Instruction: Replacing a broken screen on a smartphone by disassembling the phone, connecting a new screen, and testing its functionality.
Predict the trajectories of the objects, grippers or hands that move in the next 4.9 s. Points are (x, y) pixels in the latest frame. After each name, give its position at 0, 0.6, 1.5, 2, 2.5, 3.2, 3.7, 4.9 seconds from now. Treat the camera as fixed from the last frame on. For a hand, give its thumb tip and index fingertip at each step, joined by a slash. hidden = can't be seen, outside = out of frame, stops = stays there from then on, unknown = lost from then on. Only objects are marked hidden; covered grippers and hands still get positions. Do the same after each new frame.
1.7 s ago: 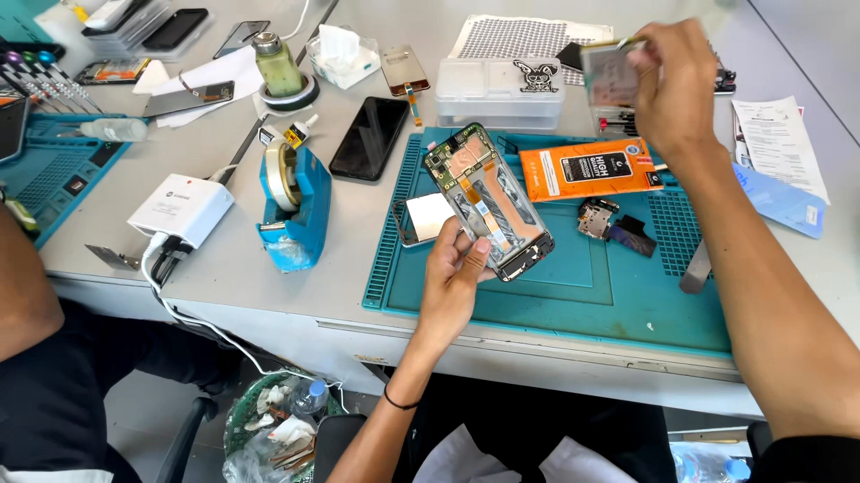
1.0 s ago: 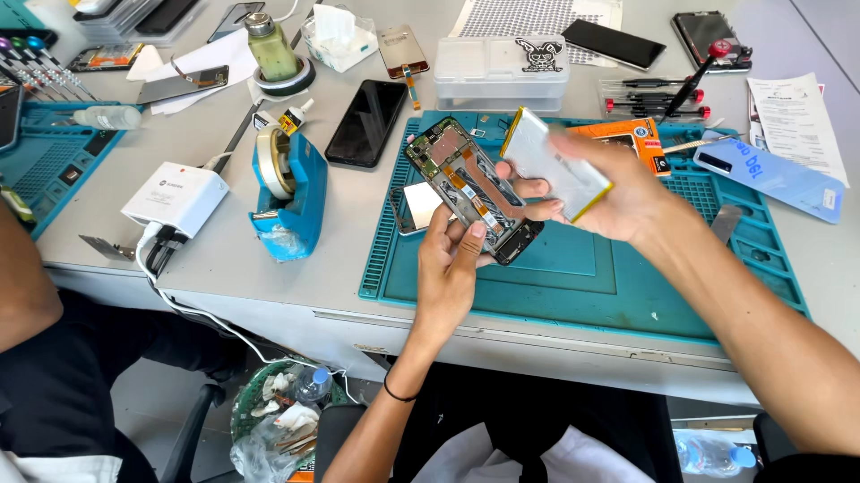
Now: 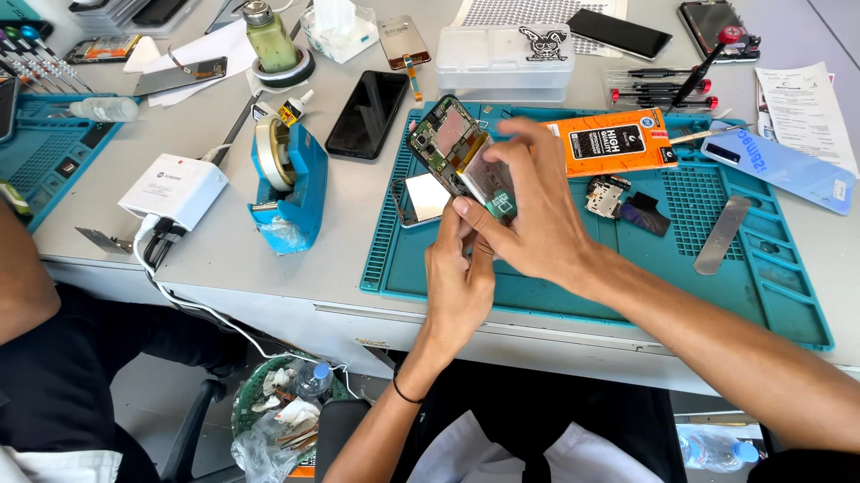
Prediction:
opened smartphone with new screen: (464, 168) (475, 176) (498, 164) (495, 162) (493, 178) (511, 177) (531, 196) (528, 202)
silver phone battery: (486, 181) (492, 197) (505, 185) (500, 184) (499, 200) (513, 202) (541, 215) (543, 219)
left hand: (481, 228)/(469, 186) (486, 222)/(482, 181) (516, 240)/(479, 177) (494, 228)/(481, 182) (491, 219)/(489, 198) (500, 233)/(498, 205) (505, 232)/(519, 219) (514, 238)/(516, 233)
right hand: (464, 197)/(487, 155) (491, 163)/(499, 153) (505, 154)/(542, 122) (498, 163)/(499, 150) (516, 153)/(499, 162) (524, 155)/(505, 149) (530, 146)/(497, 136) (516, 165)/(488, 155)

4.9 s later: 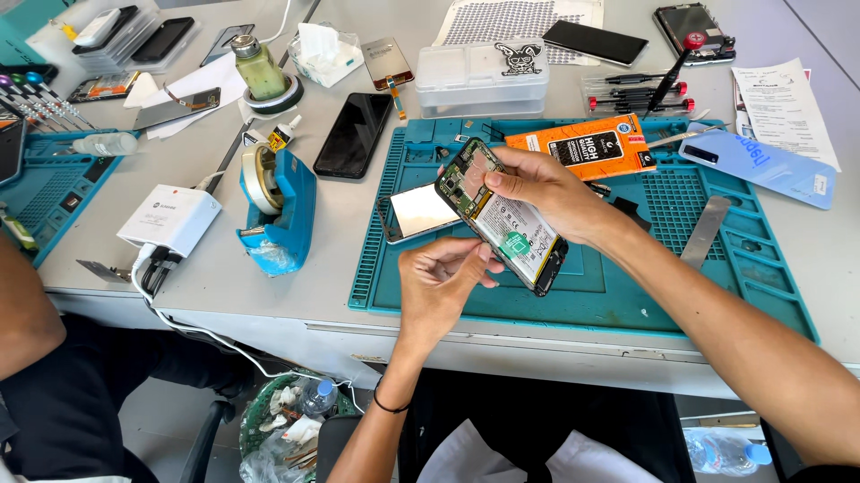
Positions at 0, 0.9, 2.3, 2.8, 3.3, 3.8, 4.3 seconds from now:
left hand: (490, 252)/(492, 246) (493, 251)/(496, 248) (494, 249)/(495, 238) (496, 249)/(497, 236) (497, 246)/(497, 234) (511, 248)/(505, 244) (538, 282)/(526, 259)
right hand: (486, 182)/(460, 173) (489, 183)/(464, 168) (483, 180)/(460, 171) (482, 181)/(459, 173) (481, 179)/(460, 169) (481, 178)/(457, 175) (476, 193)/(459, 208)

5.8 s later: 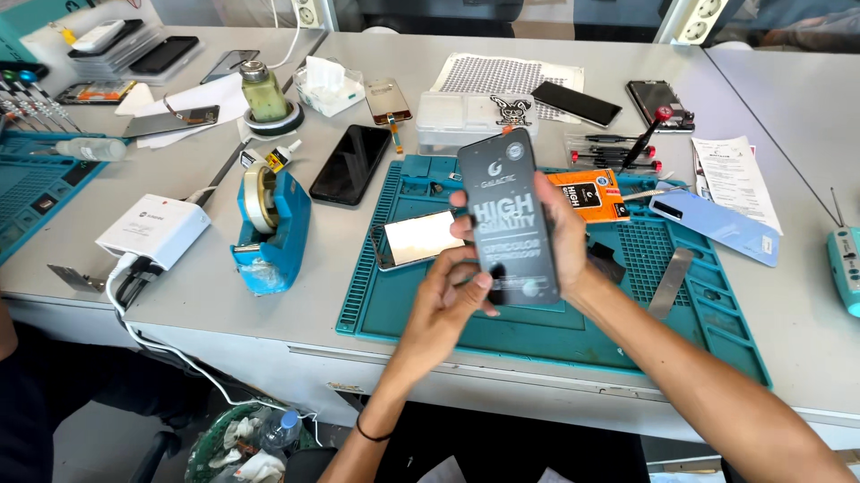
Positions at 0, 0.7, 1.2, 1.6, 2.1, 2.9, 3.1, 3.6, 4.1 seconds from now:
opened smartphone with new screen: (508, 217) (283, 206) (381, 204) (439, 238) (411, 223) (514, 245) (520, 254) stops
left hand: (489, 280)/(485, 251) (327, 276)/(298, 262) (397, 265)/(376, 243) (442, 291)/(433, 278) (420, 272)/(401, 249) (497, 286)/(495, 271) (500, 290)/(503, 268) (503, 296)/(501, 271) (503, 297)/(500, 274)
right hand: (539, 160)/(455, 197) (523, 285)/(508, 276) (572, 309)/(569, 299) outside outside/(780, 439) (519, 288)/(515, 247) (526, 289)/(521, 261) (524, 287)/(529, 273) (523, 287)/(538, 276)

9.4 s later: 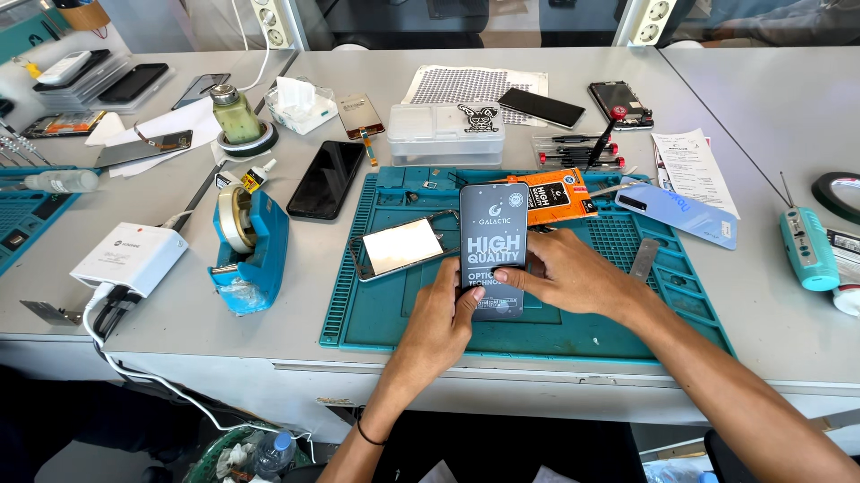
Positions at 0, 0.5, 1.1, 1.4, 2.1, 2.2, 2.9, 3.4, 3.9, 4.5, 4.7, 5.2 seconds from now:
opened smartphone with new screen: (492, 251) (492, 252) (491, 252) (490, 254) (476, 246) (474, 248) (478, 246) (477, 253) (475, 250) (478, 251) (476, 251) (501, 258)
orange screen package: (552, 196) (552, 196) (552, 196) (552, 196) (538, 198) (534, 200) (620, 121) (704, 157) (693, 166) (694, 175) stops
left hand: (478, 287)/(480, 266) (478, 288)/(480, 266) (479, 290)/(480, 267) (479, 289)/(478, 266) (465, 283)/(465, 269) (464, 282)/(460, 269) (469, 286)/(464, 270) (472, 288)/(463, 272) (472, 289)/(463, 275) (469, 289)/(463, 275) (467, 285)/(461, 275) (471, 296)/(471, 275)
right hand: (499, 268)/(509, 266) (498, 270)/(512, 270) (497, 269)/(512, 269) (496, 272)/(513, 271) (545, 215)/(541, 174) (539, 219)/(530, 166) (610, 184)/(618, 116) (688, 164)/(738, 147) (666, 186)/(719, 156) (544, 271)/(532, 208) (544, 269)/(535, 225) (503, 259)/(490, 204)

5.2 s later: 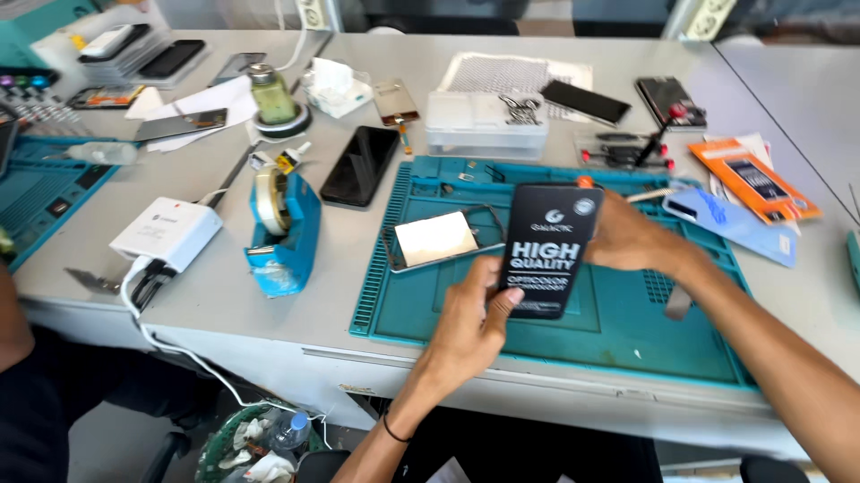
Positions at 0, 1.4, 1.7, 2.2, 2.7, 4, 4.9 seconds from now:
opened smartphone with new screen: (548, 251) (515, 233) (519, 238) stops
left hand: (513, 288)/(515, 267) (504, 270)/(506, 253) (504, 275)/(507, 252) (504, 275)/(502, 256) (508, 275)/(506, 257) stops
right hand: (547, 252)/(535, 194) (549, 227)/(548, 251) (553, 229)/(553, 255) (548, 228)/(567, 253) (548, 230)/(564, 253) (544, 233)/(555, 251) (542, 236)/(556, 250)

